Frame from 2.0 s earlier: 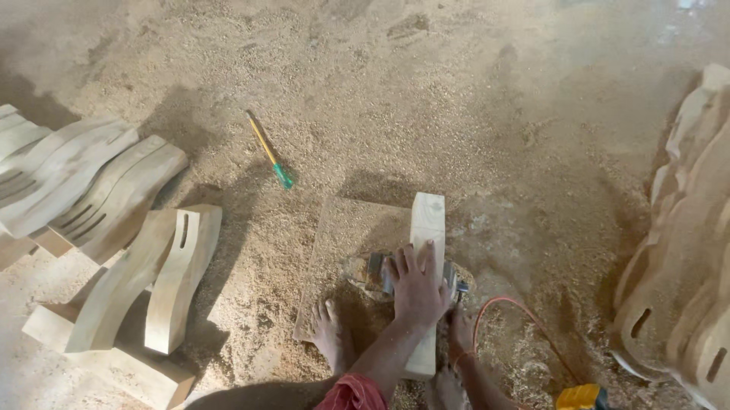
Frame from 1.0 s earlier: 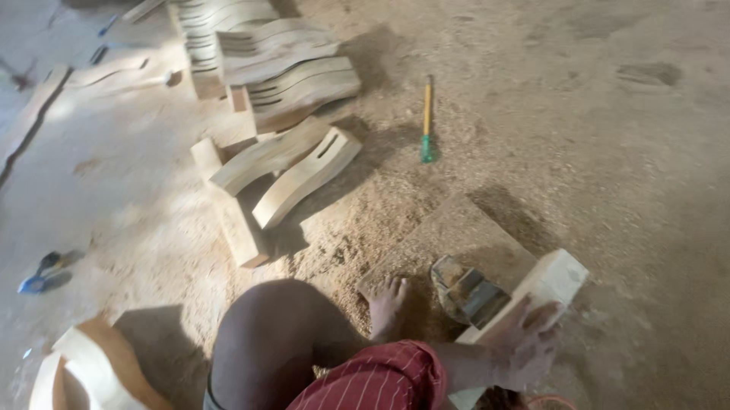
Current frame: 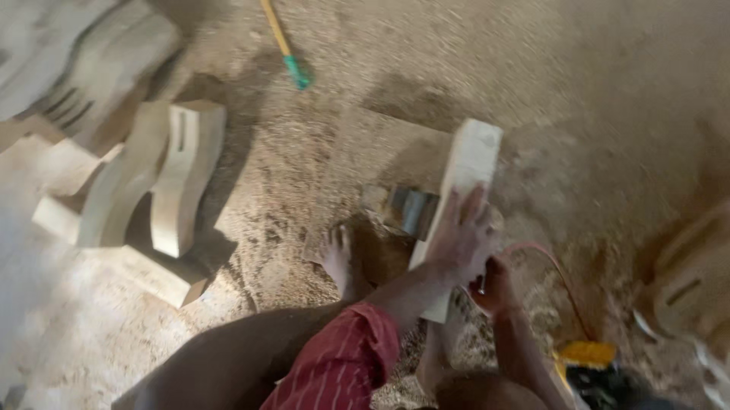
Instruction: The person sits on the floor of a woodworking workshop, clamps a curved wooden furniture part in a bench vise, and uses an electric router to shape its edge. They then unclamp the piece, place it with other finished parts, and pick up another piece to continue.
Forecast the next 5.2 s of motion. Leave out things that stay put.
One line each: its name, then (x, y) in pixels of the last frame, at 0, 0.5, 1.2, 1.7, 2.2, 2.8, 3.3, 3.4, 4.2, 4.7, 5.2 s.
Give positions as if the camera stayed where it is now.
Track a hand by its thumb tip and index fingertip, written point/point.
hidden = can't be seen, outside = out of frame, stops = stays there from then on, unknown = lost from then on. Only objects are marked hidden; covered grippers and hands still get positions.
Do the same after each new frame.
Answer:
yellow and black electric router: (593, 378) (593, 378) (593, 378) (593, 378) (593, 378) outside outside outside outside outside (581, 239)
thin metal vise tightening rod: (480, 277) (486, 275) (488, 288) (493, 300) hidden hidden hidden hidden hidden hidden hidden
left hand: (482, 259)/(488, 235) (481, 256)/(480, 235) (488, 256)/(490, 223) (477, 242)/(480, 213) (441, 287)/(414, 222) (431, 273)/(403, 214) (479, 287)/(480, 252) (520, 299)/(514, 264) (619, 360)/(610, 338) unknown
right hand: (477, 263)/(472, 261) (496, 263)/(487, 259) (492, 272)/(497, 268) (479, 309)/(480, 312) outside outside outside outside outside outside (617, 319)/(653, 322)

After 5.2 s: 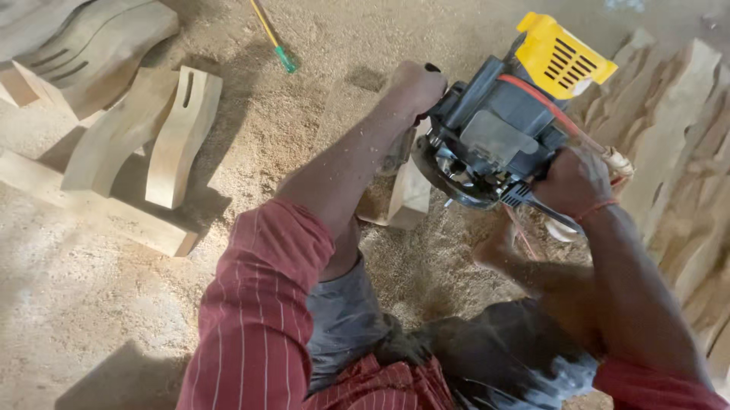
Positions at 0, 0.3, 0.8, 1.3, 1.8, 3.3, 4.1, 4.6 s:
yellow and black electric router: (511, 120) (497, 136) (448, 154) (445, 161) (438, 153) (427, 186) (451, 180) (450, 178)
left hand: (443, 81)/(436, 96) (433, 105)/(433, 111) (396, 135)/(395, 144) (403, 133)/(389, 129) (390, 131)/(385, 137) (381, 153)/(380, 149) (385, 174)/(382, 158) (384, 178)/(381, 160)
right hand: (537, 178)/(555, 177) (511, 181)/(516, 168) (482, 196)/(489, 186) (473, 205)/(481, 196) (471, 196)/(479, 187) (464, 204)/(478, 192) (462, 213)/(475, 196) (461, 212)/(473, 193)

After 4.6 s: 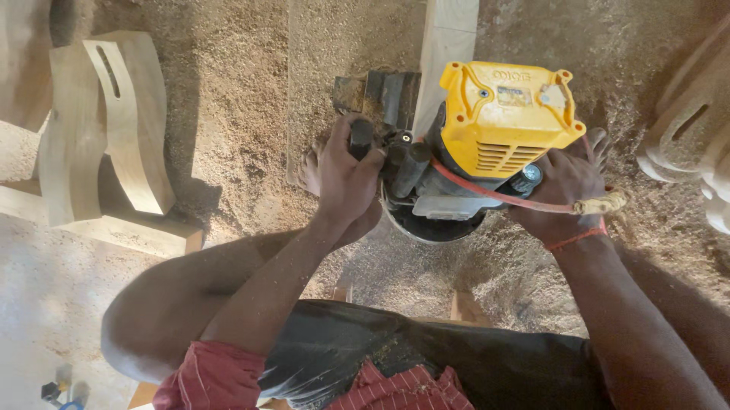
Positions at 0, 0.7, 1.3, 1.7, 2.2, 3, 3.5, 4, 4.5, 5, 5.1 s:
yellow and black electric router: (471, 148) (478, 149) (477, 153) (476, 156) (476, 154) (486, 149) (484, 150) (481, 153) (485, 157) (489, 160) (491, 164)
left hand: (375, 154)/(368, 124) (375, 154)/(368, 125) (376, 154)/(369, 128) (375, 156)/(369, 127) (376, 155)/(371, 126) (381, 146)/(376, 119) (382, 146)/(374, 119) (382, 148)/(376, 123) (384, 149)/(377, 122) (393, 149)/(386, 122) (394, 150)/(385, 122)

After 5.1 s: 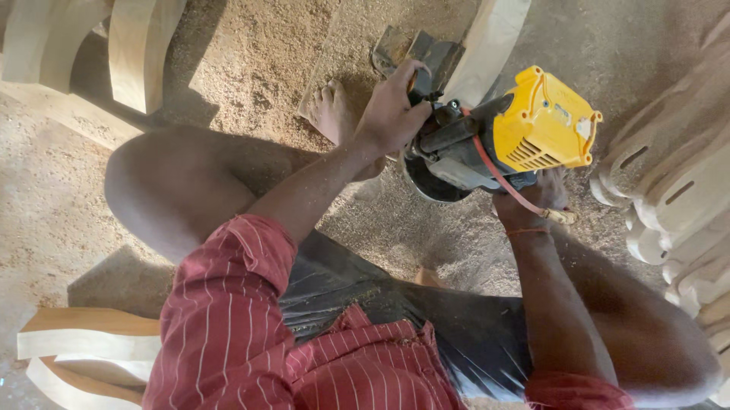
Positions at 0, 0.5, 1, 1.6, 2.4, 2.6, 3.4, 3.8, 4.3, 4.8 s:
yellow and black electric router: (502, 138) (506, 140) (502, 149) (497, 139) (493, 142) (492, 152) (494, 135) (490, 112) (496, 110) (471, 159)
left hand: (424, 104)/(423, 76) (431, 106)/(426, 75) (432, 114)/(426, 79) (430, 97)/(418, 71) (418, 106)/(413, 94) (418, 111)/(414, 98) (417, 100)/(412, 92) (425, 76)/(416, 76) (425, 73)/(416, 66) (401, 117)/(402, 107)
right hand: (495, 162)/(514, 136) (496, 168)/(511, 143) (495, 173)/(504, 150) (499, 171)/(502, 146) (492, 167)/(495, 141) (492, 162)/(492, 136) (492, 164)/(499, 137) (495, 163)/(502, 147) (500, 164)/(517, 143) (462, 178)/(484, 138)

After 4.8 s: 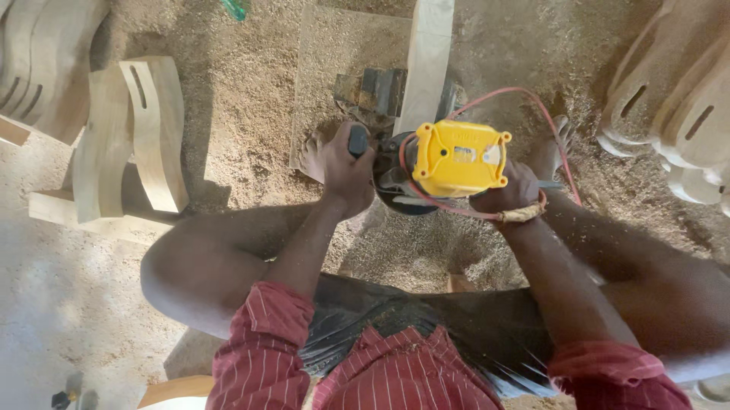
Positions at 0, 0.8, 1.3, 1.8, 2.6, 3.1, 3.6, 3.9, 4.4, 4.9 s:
yellow and black electric router: (443, 165) (442, 131) (441, 113) (448, 117) (446, 95) (452, 150) (448, 90) (449, 124) (441, 100) (449, 119)
left hand: (368, 148)/(366, 139) (371, 119)/(367, 116) (367, 107)/(362, 109) (370, 110)/(367, 104) (370, 90)/(366, 88) (373, 131)/(369, 120) (373, 86)/(368, 85) (369, 113)/(368, 105) (368, 96)/(365, 93) (371, 109)/(369, 102)
right hand: (438, 186)/(444, 143) (454, 165)/(473, 133) (470, 156)/(484, 132) (466, 151)/(480, 123) (483, 139)/(491, 113) (444, 173)/(447, 132) (487, 140)/(492, 115) (461, 156)/(481, 114) (497, 158)/(486, 129) (464, 151)/(474, 122)

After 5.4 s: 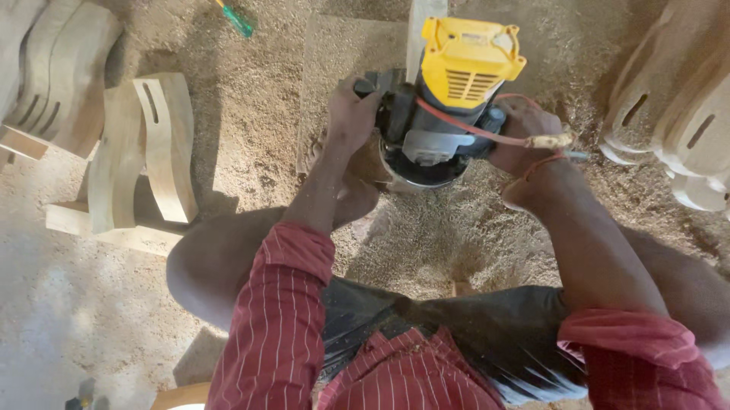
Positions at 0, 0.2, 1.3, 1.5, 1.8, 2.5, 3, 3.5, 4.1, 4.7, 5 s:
yellow and black electric router: (449, 100) (451, 94) (455, 103) (453, 125) (448, 140) (449, 131) (448, 94) (448, 146) (451, 100) stops
left hand: (375, 99)/(371, 96) (376, 91)/(372, 88) (378, 96)/(374, 93) (374, 116)/(373, 110) (374, 124)/(370, 118) (374, 120)/(371, 110) (372, 93)/(368, 91) (375, 128)/(372, 118) (376, 93)/(372, 89) (374, 95)/(368, 95) (376, 93)/(371, 90)
right hand: (497, 165)/(484, 140) (482, 144)/(485, 113) (488, 154)/(488, 119) (461, 158)/(470, 122) (446, 165)/(449, 123) (462, 155)/(470, 119) (490, 145)/(484, 109) (453, 161)/(462, 122) (475, 139)/(484, 111) (503, 161)/(488, 128) (478, 139)/(483, 106)

